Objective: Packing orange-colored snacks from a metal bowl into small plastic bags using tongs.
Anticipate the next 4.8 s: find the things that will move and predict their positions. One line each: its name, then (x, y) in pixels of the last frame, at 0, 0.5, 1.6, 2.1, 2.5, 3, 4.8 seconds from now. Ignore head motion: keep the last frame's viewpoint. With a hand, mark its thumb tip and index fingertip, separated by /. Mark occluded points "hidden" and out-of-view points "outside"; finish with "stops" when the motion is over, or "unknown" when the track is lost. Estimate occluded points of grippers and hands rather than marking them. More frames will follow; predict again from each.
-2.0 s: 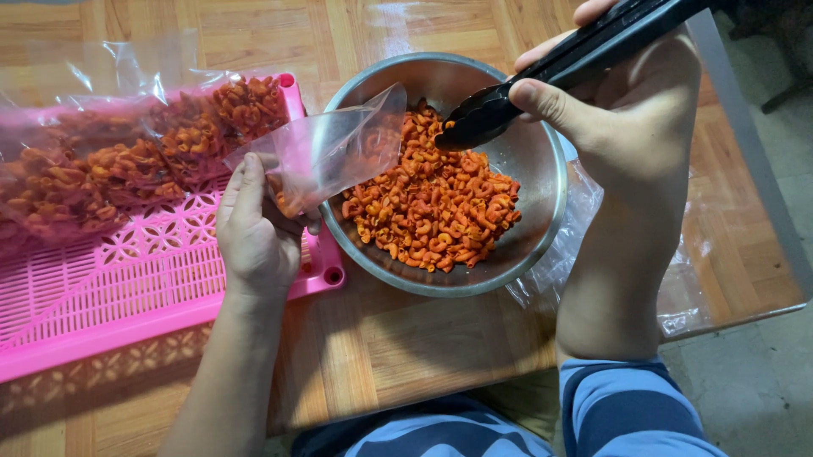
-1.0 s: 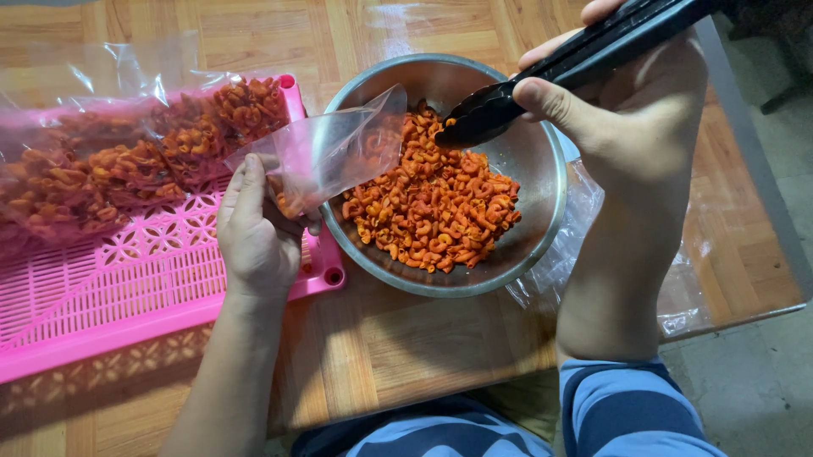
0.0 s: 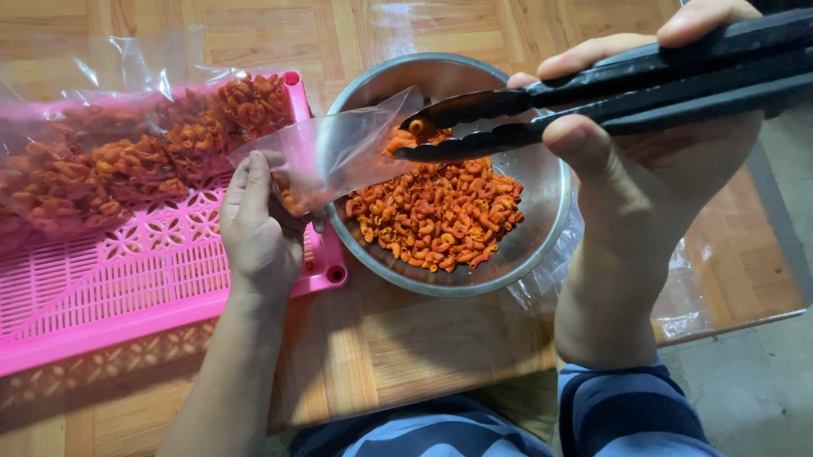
black kitchen tongs: (610, 96) (576, 128) (566, 173) (574, 172) (635, 133) (663, 83) hidden
small clear plastic bag: (333, 152) (341, 166) (350, 172) (350, 172) (349, 164) (342, 155) (305, 145)
portion of orange snacks: (409, 136) (326, 188) (319, 195) (319, 195) (316, 194) (310, 192) hidden
right hand: (556, 132)/(665, 44) (450, 197)/(550, 94) (445, 241)/(530, 126) (449, 232)/(544, 128) (571, 184)/(743, 70) (643, 103)/(790, 11) unknown

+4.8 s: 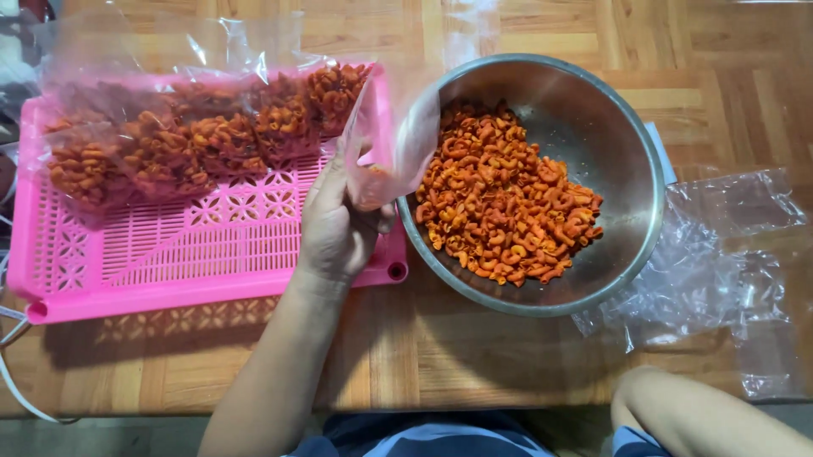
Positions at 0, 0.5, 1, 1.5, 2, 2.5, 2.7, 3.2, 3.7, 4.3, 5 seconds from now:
black kitchen tongs: hidden (786, 171) (589, 106) (584, 107) (584, 105) (583, 108) (584, 108) (582, 111) (588, 104) (603, 97) (589, 109)
small clear plastic bag: (385, 142) (382, 144) (403, 153) stops

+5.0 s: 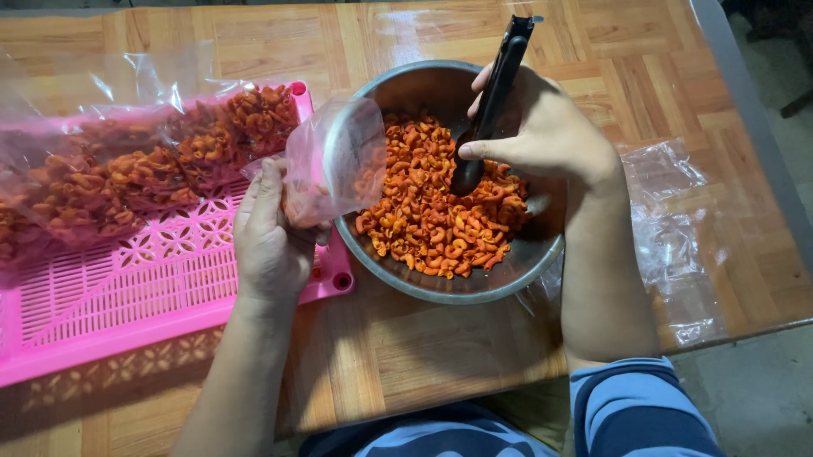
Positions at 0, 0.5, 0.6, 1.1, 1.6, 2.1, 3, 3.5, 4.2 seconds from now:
right hand: (462, 153)/(475, 92) (461, 155)/(473, 96) (462, 157)/(473, 98) (463, 157)/(471, 106) stops

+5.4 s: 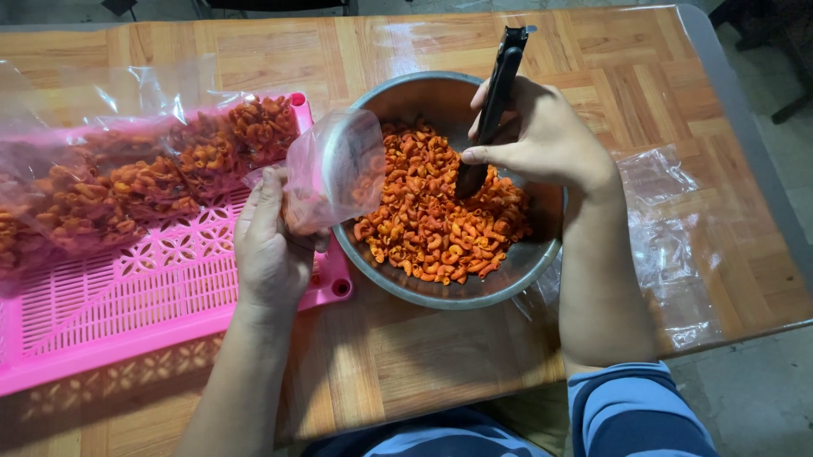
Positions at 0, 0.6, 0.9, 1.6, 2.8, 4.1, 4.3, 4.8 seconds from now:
black kitchen tongs: (493, 109) (484, 116) (486, 116) (481, 118) (473, 127) stops
right hand: (464, 158)/(476, 114) (458, 165)/(466, 114) (461, 163)/(468, 110) (457, 166)/(464, 121) (449, 174)/(453, 111) (449, 182)/(456, 124) stops

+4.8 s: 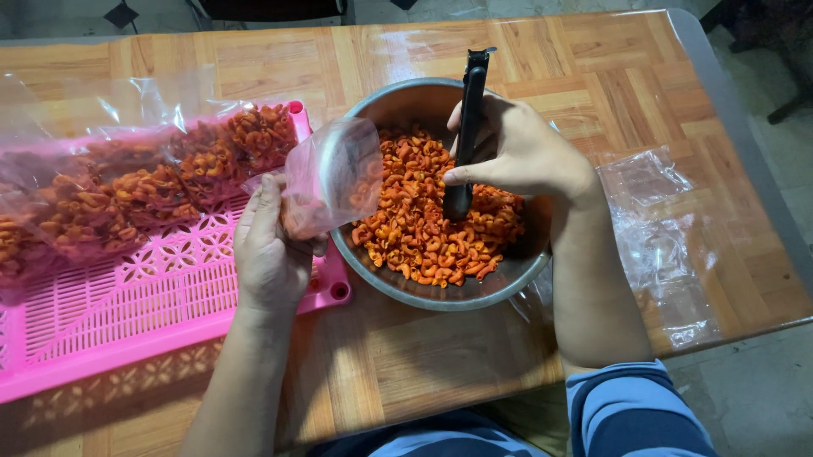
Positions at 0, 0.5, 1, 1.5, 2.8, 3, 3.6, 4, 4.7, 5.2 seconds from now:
black kitchen tongs: (466, 132) (513, 96) (600, 68) (584, 99) (629, 90) (629, 94) (617, 102) (611, 105) (595, 107) (580, 131)
small clear plastic bag: (327, 179) (338, 181) (348, 180) (348, 186) (318, 179) stops
portion of orange snacks: hidden hidden (453, 111) (412, 157) (301, 211) stops
right hand: (442, 181)/(453, 130) (467, 148)/(487, 92) (558, 68)/(622, 25) (507, 136)/(568, 70) (641, 105)/(728, 27) (614, 98)/(708, 38) (570, 113)/(677, 53) (562, 123)/(664, 57) (527, 129)/(613, 70) (482, 199)/(555, 98)

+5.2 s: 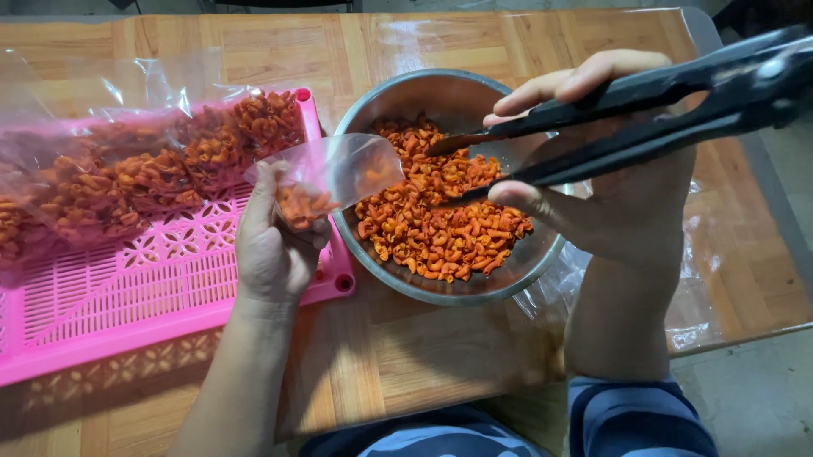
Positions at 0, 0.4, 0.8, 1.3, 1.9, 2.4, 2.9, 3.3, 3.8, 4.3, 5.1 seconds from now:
black kitchen tongs: (603, 127) (482, 223) (489, 239) (486, 265) (503, 270) (620, 216) (594, 216) (585, 211) (578, 207) (533, 113) (487, 129)
small clear plastic bag: (329, 175) (336, 185) (360, 168) (368, 190) (363, 166) (322, 152) (328, 156) (329, 159) stops
left hand: (261, 168)/(285, 169) (261, 174)/(292, 177) (288, 180)/(307, 179) (290, 176)/(308, 178) (299, 184)/(307, 168) (261, 166)/(291, 165) (267, 168)/(294, 158) (266, 169)/(289, 167) (259, 166)/(291, 166) (266, 170)/(291, 169) (258, 168)/(290, 168)
right hand: (497, 196)/(579, 92) (437, 276)/(432, 196) (446, 286)/(430, 200) (447, 316)/(428, 233) (444, 317)/(447, 218) (498, 280)/(561, 148) (488, 273)/(529, 157) (489, 269)/(525, 157) (488, 266)/(520, 154) (475, 181)/(499, 108) (466, 175)/(467, 110)

